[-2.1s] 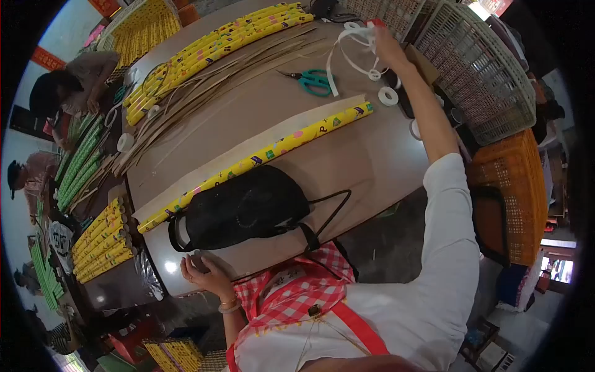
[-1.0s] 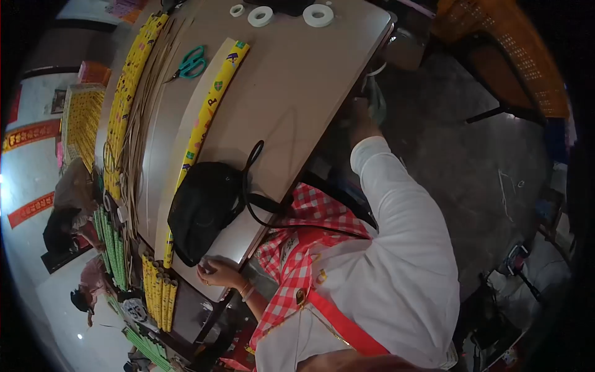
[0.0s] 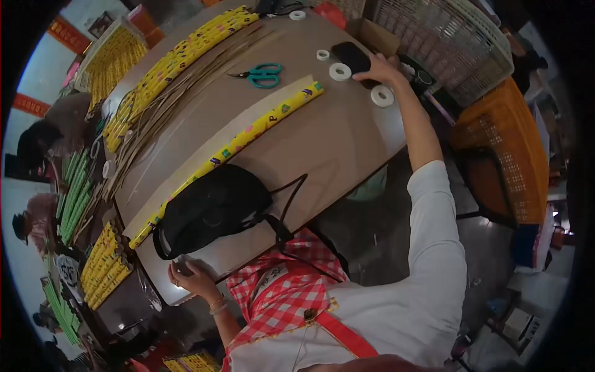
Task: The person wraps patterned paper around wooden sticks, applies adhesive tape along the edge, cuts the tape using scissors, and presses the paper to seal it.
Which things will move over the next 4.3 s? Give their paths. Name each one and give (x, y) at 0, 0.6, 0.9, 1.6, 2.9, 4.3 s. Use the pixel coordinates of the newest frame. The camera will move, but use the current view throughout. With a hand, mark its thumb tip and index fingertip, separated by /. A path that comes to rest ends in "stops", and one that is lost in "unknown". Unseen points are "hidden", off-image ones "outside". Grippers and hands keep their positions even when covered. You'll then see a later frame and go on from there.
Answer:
stick wrapped in yellow patterned paper: (225, 152) (225, 152) (225, 152) (221, 155) (209, 164) (237, 144)
left hand: (184, 264)/(171, 265) (185, 263)/(173, 262) (185, 264)/(173, 262) (152, 219)/(147, 208) (162, 222)/(158, 212) (164, 225)/(159, 215)
right hand: (355, 80)/(369, 52) (358, 77)/(373, 55) (357, 70)/(361, 55) (259, 131)/(254, 119) (267, 132)/(263, 121) (265, 133)/(263, 122)

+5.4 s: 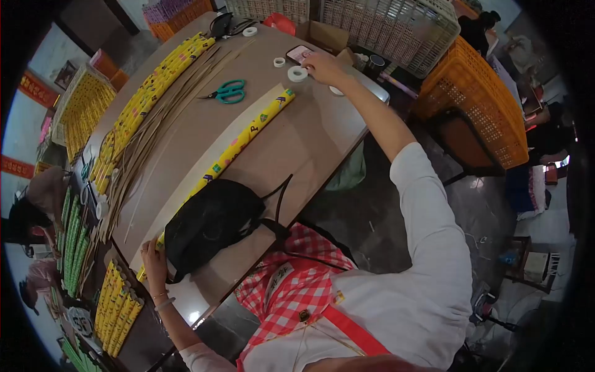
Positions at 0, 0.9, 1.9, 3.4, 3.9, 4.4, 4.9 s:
small white tape roll: (279, 61) (264, 96) (222, 187) (428, 209) (415, 226) (405, 239) (254, 236)
left hand: (160, 251)/(156, 238) (164, 242)/(160, 242) (159, 249)/(152, 242) (311, 227)/(320, 208) (307, 233)/(310, 222) (303, 239)/(310, 229) (226, 238)/(223, 218)
right hand: (308, 69)/(303, 65) (268, 103)/(273, 99) (231, 194)/(224, 193) (427, 212)/(428, 210) (395, 300)/(390, 303) (404, 243)/(402, 241) (271, 241)/(268, 237)

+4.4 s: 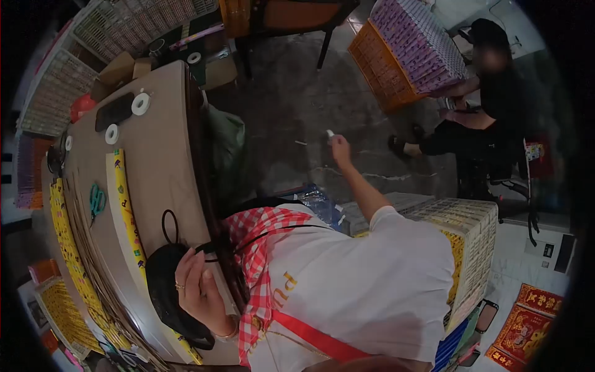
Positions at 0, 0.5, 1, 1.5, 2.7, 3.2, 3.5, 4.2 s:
small white tape roll: (330, 134) (185, 295) (198, 320) (183, 355) (173, 346) stops
left hand: (205, 267)/(200, 256) (176, 313)/(162, 303) (206, 335)/(200, 332) outside (192, 362)/(197, 363) stops
right hand: (332, 137)/(330, 137) (197, 286)/(190, 287) (206, 309)/(199, 311) (183, 359)/(183, 350) (176, 351)/(175, 342) stops

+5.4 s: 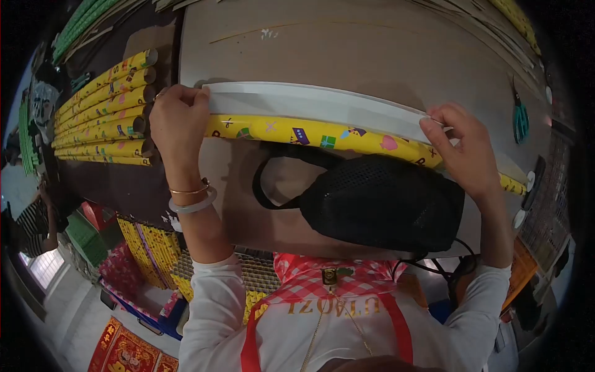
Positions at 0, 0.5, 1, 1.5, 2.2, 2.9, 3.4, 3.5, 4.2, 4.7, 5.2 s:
small white tape roll: (439, 125) (433, 124) (425, 118) (419, 116) (433, 79) (413, 110) (412, 112) (412, 113) (412, 116) (466, 141) (509, 169)
left hand: (204, 90)/(194, 99) (203, 91)/(193, 101) (204, 89)/(192, 99) (203, 90)/(192, 99) (211, 62)/(200, 65) (316, 79)/(312, 73) (340, 91)/(338, 77) (308, 87)/(300, 68) (390, 99)/(386, 92) (395, 103)/(388, 96) (389, 104)/(384, 86)
right hand: (424, 123)/(431, 124) (420, 118)/(429, 122) (419, 112)/(423, 119) (414, 111)/(420, 115) (414, 84)/(425, 67) (403, 110)/(414, 107) (404, 112)/(412, 111) (406, 113)/(413, 111) (405, 117)/(416, 115) (448, 149)/(458, 141) (500, 159)/(498, 163)

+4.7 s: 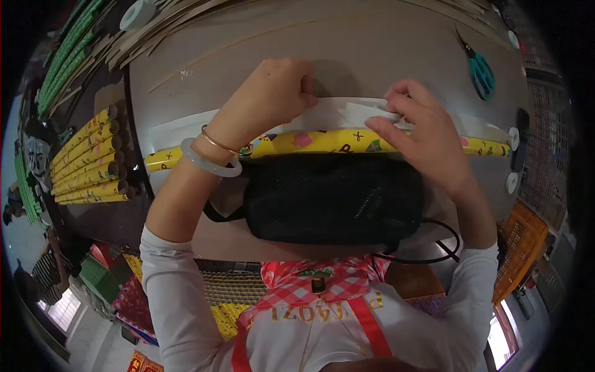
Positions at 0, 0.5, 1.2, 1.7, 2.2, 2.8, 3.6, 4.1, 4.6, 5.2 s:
stick wrapped in yellow patterned paper: (316, 140) (316, 140) (316, 140) (316, 140) (316, 140) (382, 135) (413, 144) (419, 144) stops
small white tape roll: (398, 110) (476, 128) (463, 121) (461, 120) (458, 115) (454, 112) (468, 119) (510, 141) (504, 133) (500, 129)
left hand: (312, 96)/(302, 92) (307, 99)/(295, 84) (303, 102)/(294, 87) (300, 105)/(293, 87) (305, 104)/(364, 100) (333, 104)/(354, 109) (425, 118)/(445, 117) stops
right hand: (375, 125)/(391, 114) (462, 119)/(463, 125) (451, 115)/(461, 120) (450, 114)/(459, 117) (447, 111)/(455, 112) (447, 114)/(453, 112) (460, 118)/(464, 120) (500, 133)/(503, 136) (497, 129)/(502, 134) (493, 127)/(497, 127)

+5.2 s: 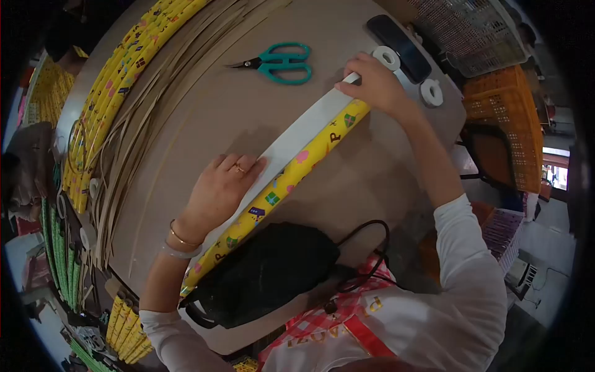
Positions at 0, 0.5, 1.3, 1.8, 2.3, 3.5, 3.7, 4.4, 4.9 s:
small white tape roll: (352, 78) (350, 80) (378, 63) (374, 64) (374, 64) hidden hidden (375, 62) (375, 62)
teal-handled scissors: (277, 63) (277, 63) (277, 63) (277, 63) (277, 63) (285, 40) (412, 61) (422, 94) (416, 82)
left hand: (246, 182)/(263, 160) (312, 120)/(328, 106) (315, 119)/(330, 104) (315, 120)/(333, 104) (330, 107)/(342, 99) (341, 94)/(357, 83) (325, 99)/(340, 85) (342, 93)/(352, 80) (339, 96)/(350, 82)
right hand: (341, 88)/(350, 79) (338, 89)/(347, 80) (367, 70)/(375, 66) (366, 67)/(375, 61) (366, 70)/(373, 60) (291, 59)/(286, 30) (402, 83)/(400, 35) (422, 102)/(409, 79) (422, 90)/(403, 72)

